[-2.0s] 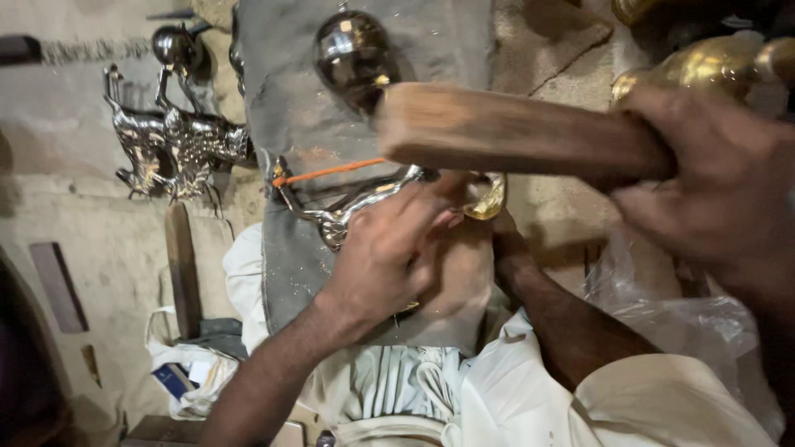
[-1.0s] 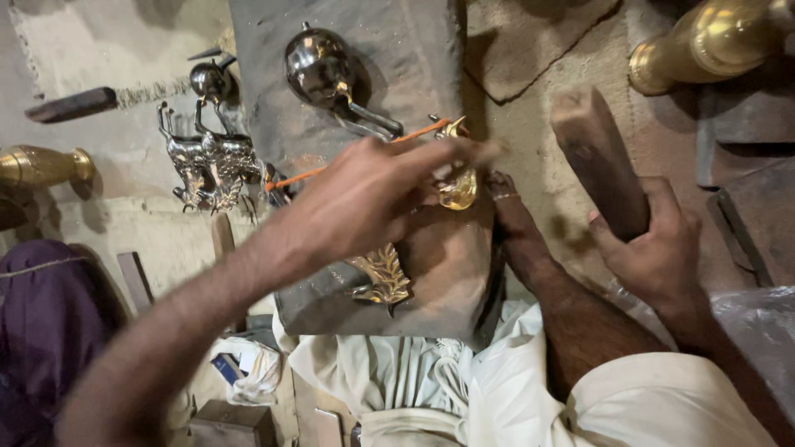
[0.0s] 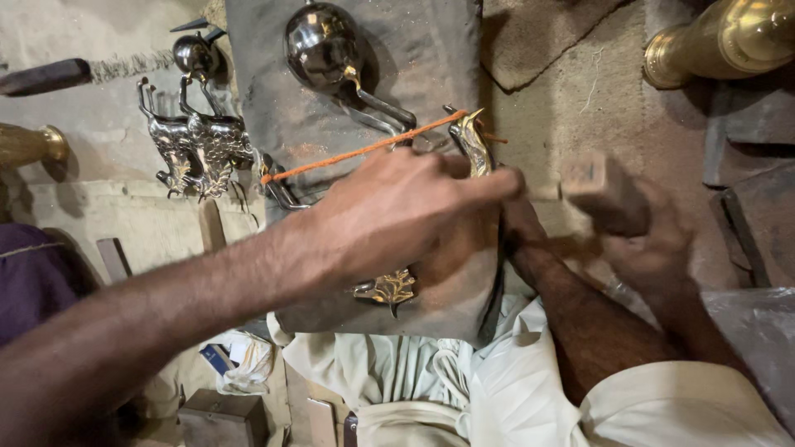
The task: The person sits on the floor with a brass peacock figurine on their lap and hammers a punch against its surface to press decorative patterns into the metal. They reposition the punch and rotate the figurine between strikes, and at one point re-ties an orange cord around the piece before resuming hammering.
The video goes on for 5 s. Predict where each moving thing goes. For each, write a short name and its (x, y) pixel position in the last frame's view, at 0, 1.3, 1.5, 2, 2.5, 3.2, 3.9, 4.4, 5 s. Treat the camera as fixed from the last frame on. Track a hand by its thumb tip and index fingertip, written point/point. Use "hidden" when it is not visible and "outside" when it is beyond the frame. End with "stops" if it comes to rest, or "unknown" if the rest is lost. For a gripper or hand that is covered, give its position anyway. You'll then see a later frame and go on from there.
wooden mallet stick: (609, 196) (606, 160) (620, 128) (572, 102) (531, 76) (577, 91) (617, 164) (698, 231) (728, 140)
small engraving punch: (537, 192) hidden hidden hidden hidden hidden (510, 176) (517, 229) (505, 182)
left hand: (438, 235)/(506, 186) (398, 245)/(414, 191) (400, 247)/(410, 197) (406, 203)/(383, 192) (411, 207)/(400, 201) (409, 220)/(419, 180) (453, 216)/(494, 160) (483, 229)/(491, 218) (433, 212)/(481, 176)
right hand: (600, 213)/(629, 180) (656, 121)/(666, 51) (495, 193)/(478, 150) (490, 199)/(475, 162) (489, 197)/(473, 159) (688, 86)/(670, 1) (628, 170)/(656, 132) (601, 178)/(672, 158) (637, 164)/(665, 116)

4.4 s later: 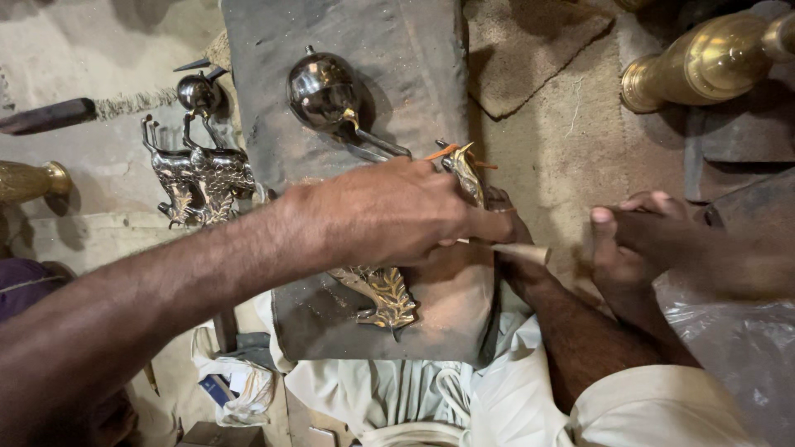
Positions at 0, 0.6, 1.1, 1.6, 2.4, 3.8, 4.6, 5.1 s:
wooden mallet stick: (683, 246) (703, 160) (551, 100) (514, 124) (498, 14) (648, 163) (715, 193) (636, 153)
small engraving punch: (512, 251) (498, 206) (424, 184) (408, 173) (384, 156) (500, 190) (523, 218) (492, 184)
left hand: (478, 252)/(486, 241) (431, 237)/(474, 201) (399, 225)/(416, 174) (394, 237)/(397, 210) (408, 197)/(377, 151) (447, 202)/(493, 182) (447, 220)/(499, 206) (432, 216)/(475, 178)
right hand: (589, 198)/(653, 178) (621, 183)/(644, 139) (674, 101)/(618, 26) (627, 96)/(563, 33) (601, 66)/(561, 9) (595, 207)/(649, 163) (611, 203)/(655, 163) (648, 178)/(671, 139)

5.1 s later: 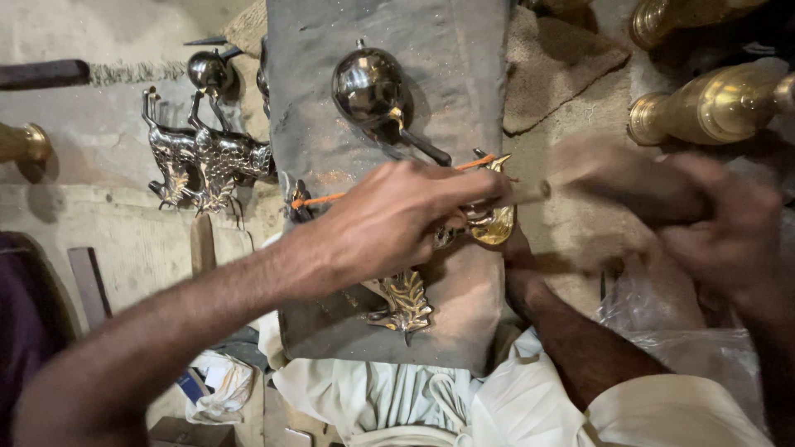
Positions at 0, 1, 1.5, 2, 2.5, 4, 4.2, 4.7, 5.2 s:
wooden mallet stick: (640, 183) (600, 89) (589, 121) (618, 173) (699, 230) (602, 134) (603, 146) (652, 126) (663, 192)
small engraving punch: (515, 197) (453, 146) (472, 149) (519, 194) (521, 224) (460, 155) (457, 156) (487, 154) (515, 202)
left hand: (451, 223)/(501, 190) (442, 194)/(445, 143) (440, 193)/(460, 148) (464, 202)/(506, 187) (454, 207)/(493, 213) (434, 196)/(453, 158) (441, 190)/(461, 149) (435, 187)/(471, 155) (441, 199)/(485, 188)
right hand: (648, 207)/(673, 173) (642, 158)/(640, 88) (628, 163)/(636, 117) (584, 225)/(622, 182) (607, 227)/(642, 213) (629, 182)/(650, 117) (623, 191)/(644, 126) (620, 189)/(646, 169) (612, 224)/(657, 189)

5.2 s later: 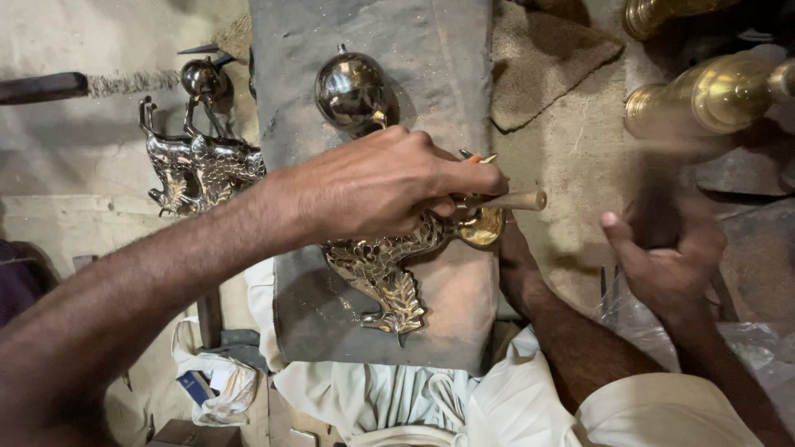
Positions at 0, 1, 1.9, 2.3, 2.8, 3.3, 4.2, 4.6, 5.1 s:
wooden mallet stick: (658, 186) (574, 180) (542, 246) stops
small engraving punch: (507, 201) (249, 225) (465, 188) (486, 166) hidden hidden outside outside outside
engraved metal figurine with ball base: (388, 248) (388, 248) (415, 230) (409, 226) outside outside outside outside outside
orange cord: (472, 159) (472, 159) (424, 190) outside outside outside outside (372, 438) (396, 385)
left hand: (433, 199)/(476, 188) (283, 248)/(257, 207) (426, 226)/(418, 199) (462, 214)/(436, 165) outside/(362, 348) outside/(405, 443) outside outside outside
right hand: (609, 219)/(654, 183) (561, 210)/(586, 170) (562, 53)/(553, 40) (612, 217)/(599, 187) outside (735, 152)/(730, 131) (572, 393)/(543, 353) (424, 400)/(412, 387) (445, 368)/(433, 350)

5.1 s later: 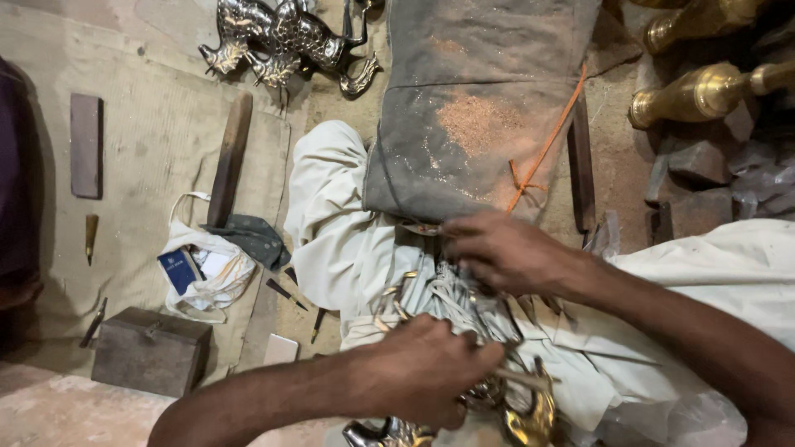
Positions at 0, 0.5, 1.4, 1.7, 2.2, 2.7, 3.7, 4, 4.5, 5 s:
wooden mallet stick: (581, 161) (581, 161) (612, 149) (628, 158) (664, 179) (639, 191) (619, 258) (623, 291) (687, 308) (642, 196)
small engraving punch: (517, 379) (415, 247) (428, 251) (385, 220) (457, 214) (494, 227) (484, 236) (493, 254) (510, 285) (442, 213)
engraved metal figurine with ball base: (466, 395) (445, 283) (464, 292) (456, 306) stops
orange cord: (528, 178) (551, 139) stops
left hand: (447, 404)/(477, 356) (450, 296)/(423, 270) (466, 289)/(429, 277) (401, 245)/(398, 238) (464, 259)/(465, 216) (482, 259)/(495, 209) (459, 260)/(477, 220) (472, 269)/(504, 239) (475, 289)/(524, 281) (454, 252)/(454, 208)
right hand: (466, 267)/(455, 253) (708, 138)/(706, 110) (658, 295)/(682, 259) (737, 181)/(782, 143) (684, 279)/(709, 218) (662, 276)/(677, 220) (671, 332)/(682, 262) (662, 367)/(686, 301) (652, 376)/(661, 322) (703, 261)/(697, 194)

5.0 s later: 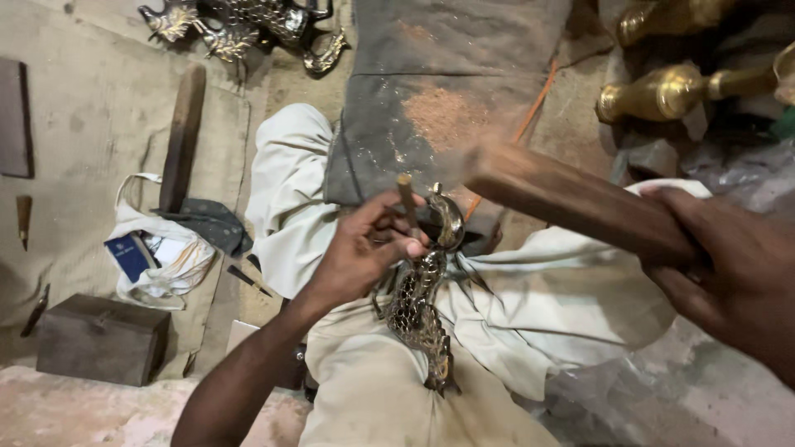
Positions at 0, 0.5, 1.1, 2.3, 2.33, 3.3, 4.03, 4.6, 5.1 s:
wooden mallet stick: (596, 211) (527, 150) (412, 136) (555, 261) (561, 266) (570, 257) (445, 146) (415, 147) (472, 166)
small engraving punch: (409, 206) (414, 217) (377, 243) hidden hidden (385, 223) (374, 239) (376, 244) (382, 243)
left hand: (419, 246)/(421, 201) (419, 249)/(422, 215) (407, 262)/(385, 242) (404, 263)/(434, 233) (406, 262)/(435, 233) (405, 255)/(402, 227) (401, 260)/(384, 237) (406, 265)/(389, 248) (410, 268)/(399, 245)
right hand: (649, 261)/(650, 198) (593, 171)/(570, 125) (520, 139)/(508, 130) (625, 311)/(620, 252) (629, 315)/(622, 254) (625, 291)/(614, 223) (497, 155)/(489, 127) (504, 139)/(472, 109) (586, 191)/(560, 158)

